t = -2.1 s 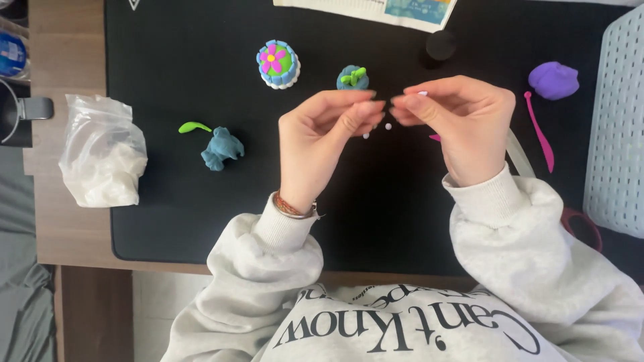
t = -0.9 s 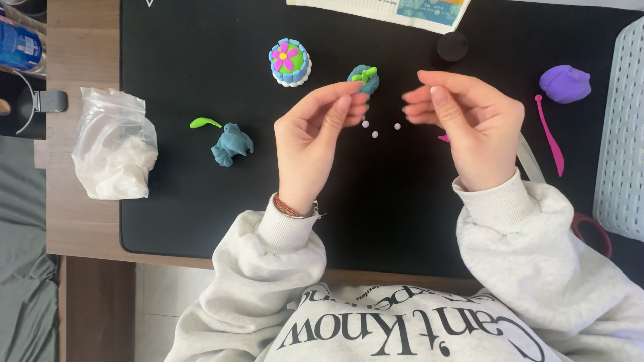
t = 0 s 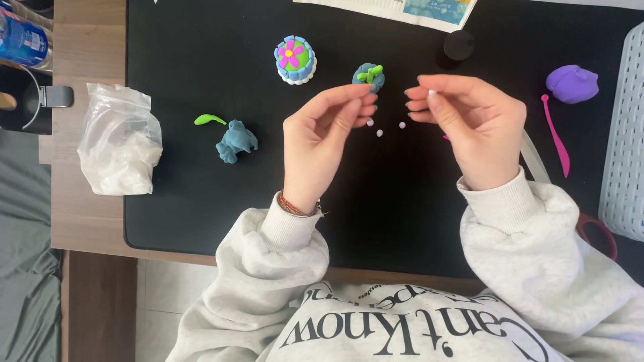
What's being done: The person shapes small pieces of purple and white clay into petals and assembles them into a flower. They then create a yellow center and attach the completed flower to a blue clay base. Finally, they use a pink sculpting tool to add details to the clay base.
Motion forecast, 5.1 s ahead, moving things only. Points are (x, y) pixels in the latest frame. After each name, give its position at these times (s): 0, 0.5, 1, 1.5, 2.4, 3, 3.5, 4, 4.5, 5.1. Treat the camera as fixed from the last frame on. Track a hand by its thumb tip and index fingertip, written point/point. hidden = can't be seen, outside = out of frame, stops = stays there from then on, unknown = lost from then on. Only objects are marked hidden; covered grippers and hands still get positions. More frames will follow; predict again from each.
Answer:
small lilac clay ball: (432, 93) (414, 108) (395, 112) (392, 119) stops
left hand: (357, 103)/(367, 90) (361, 124)/(371, 117) (359, 132)/(364, 128) (362, 135)/(363, 132) (450, 262)/(477, 305) unknown
right hand: (427, 94)/(420, 81) (403, 111)/(410, 105) (390, 111)/(396, 110) (388, 122)/(390, 106) (606, 195)/(553, 196) outside outside outside outside outside

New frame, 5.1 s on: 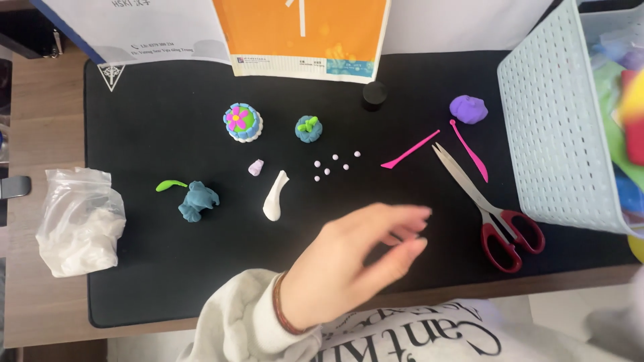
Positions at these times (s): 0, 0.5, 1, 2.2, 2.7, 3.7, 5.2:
small bag of yellow clay: hidden (367, 219) (351, 202) (349, 215) (358, 227) (229, 231) (135, 266)
left hand: (414, 247)/(425, 215) (346, 228)/(355, 221) (366, 234)/(354, 235) (370, 233)/(349, 209) (366, 233)/(360, 224) (249, 236)/(220, 210) (212, 198)/(215, 194)
right hand: (594, 119)/(589, 135) (398, 213)/(392, 212) (350, 245)/(367, 234) (382, 209)/(387, 206) (369, 226)/(374, 218) (352, 172)/(359, 160) (328, 159)/(327, 144)

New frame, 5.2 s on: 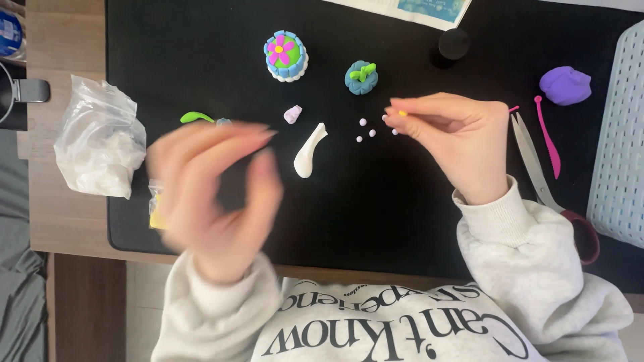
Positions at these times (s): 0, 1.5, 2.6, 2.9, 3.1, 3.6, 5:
yellow clay flower center: (402, 114) hidden hidden (394, 131) (387, 142) (365, 114) (389, 124)
small lilac clay ball: (413, 119) (413, 119) (413, 119) (413, 119) (413, 119) (413, 119) (399, 128)
left hand: (253, 145)/(259, 142) (359, 113)/(366, 109) (377, 130)/(384, 114) (392, 142)/(393, 116) (393, 146)/(391, 131) (371, 122)/(374, 108) (381, 133)/(384, 119)
right hand: (391, 120)/(394, 100) (406, 114)/(404, 110) (401, 122)/(401, 119) (396, 130)/(386, 125) (391, 138)/(378, 144) (409, 118)/(415, 110) (395, 133)/(405, 114)

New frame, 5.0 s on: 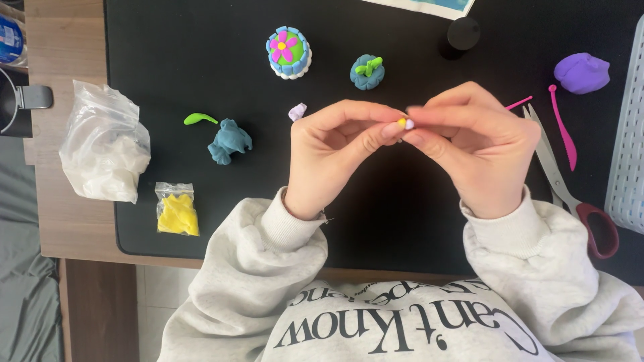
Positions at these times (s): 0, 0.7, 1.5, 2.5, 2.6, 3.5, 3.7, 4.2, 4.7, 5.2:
yellow clay flower center: (401, 123) (386, 108) (402, 125) (383, 112) (388, 113) (379, 104) (382, 107) (394, 116) (392, 115) (370, 100)
small lilac clay ball: hidden hidden hidden (414, 107) (408, 112) (383, 109) (385, 113) hidden hidden hidden
small lilac clay ball: (410, 125) (389, 115) (404, 132) hidden hidden hidden hidden hidden hidden hidden
small lilac clay ball: hidden (415, 115) (409, 127) hidden hidden hidden hidden hidden hidden hidden
small lilac clay ball: hidden hidden hidden hidden hidden hidden hidden (407, 115) (399, 117) (375, 105)
left hand: (393, 132)/(395, 117) (379, 120)/(387, 100) (391, 135)/(399, 121) (383, 126)/(384, 105) (386, 128)/(389, 106) (376, 116)/(382, 94) (383, 126)/(386, 91) (392, 135)/(387, 108) (389, 132)/(387, 104) (366, 112)/(364, 87)
right hand: (406, 131)/(417, 111) (413, 120)/(415, 109) (409, 130)/(412, 120) (415, 108)/(419, 103) (411, 112)/(416, 108) (388, 128)/(391, 126) (383, 126)/(393, 131) (408, 117)/(414, 109) (412, 112)/(413, 98) (374, 122)/(373, 118)

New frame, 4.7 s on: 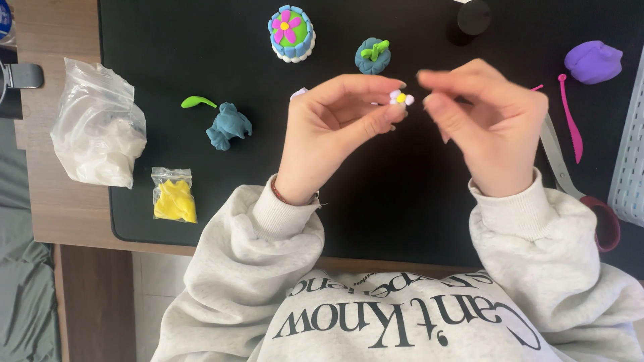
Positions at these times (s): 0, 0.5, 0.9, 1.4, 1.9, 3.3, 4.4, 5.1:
yellow clay flower center: (401, 98) (379, 81) (387, 87) (398, 96) (397, 96) (371, 45) (370, 48) (375, 50)
small lilac clay ball: (410, 100) (385, 86) (393, 91) (402, 102) (401, 103) hidden hidden hidden
left hand: (398, 116)/(397, 86) (375, 93)/(373, 67) (383, 101)/(382, 74) (391, 107)/(395, 82) (398, 116)/(399, 78) (368, 82)/(343, 21) (372, 61)/(359, 9) (373, 62)/(363, 10)
right hand: (420, 97)/(422, 81) (380, 108)/(379, 104) (412, 87)/(412, 79) (409, 91)/(404, 86) (410, 92)/(405, 86) (374, 44)/(377, 34) (371, 41)/(372, 37) (379, 40)/(375, 41)

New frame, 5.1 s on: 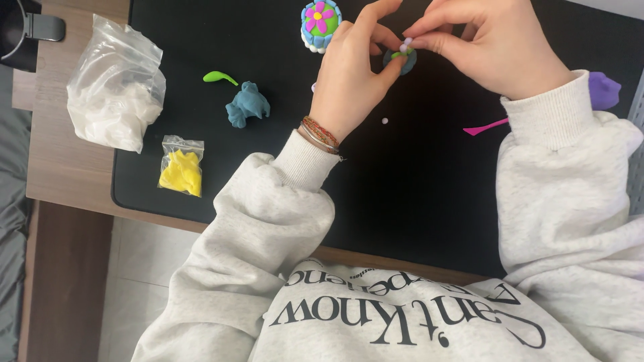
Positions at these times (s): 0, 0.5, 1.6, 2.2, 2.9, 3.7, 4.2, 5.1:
blue clay base with green leaves: (401, 61) (401, 59) (408, 48) (402, 50) (415, 46) (335, 171) (337, 178) (454, 118)
yellow clay flower center: (406, 46) (412, 45) (426, 30) (415, 35) (413, 19) (367, 118) (370, 128) (510, 96)
left hand: (399, 60)/(400, 8) (409, 62)/(404, 11) (404, 73)/(393, 8) (402, 75)/(398, 16) (429, 70)/(417, 18) (321, 156)/(411, 145) (327, 159)/(403, 161) (443, 115)/(481, 100)
right hand: (410, 38)/(407, 38) (440, 23)/(432, 13) (402, 68)/(431, 47) (407, 52)/(415, 37) outside (595, 136)/(582, 113) (597, 143)/(590, 120) (510, 97)/(502, 95)

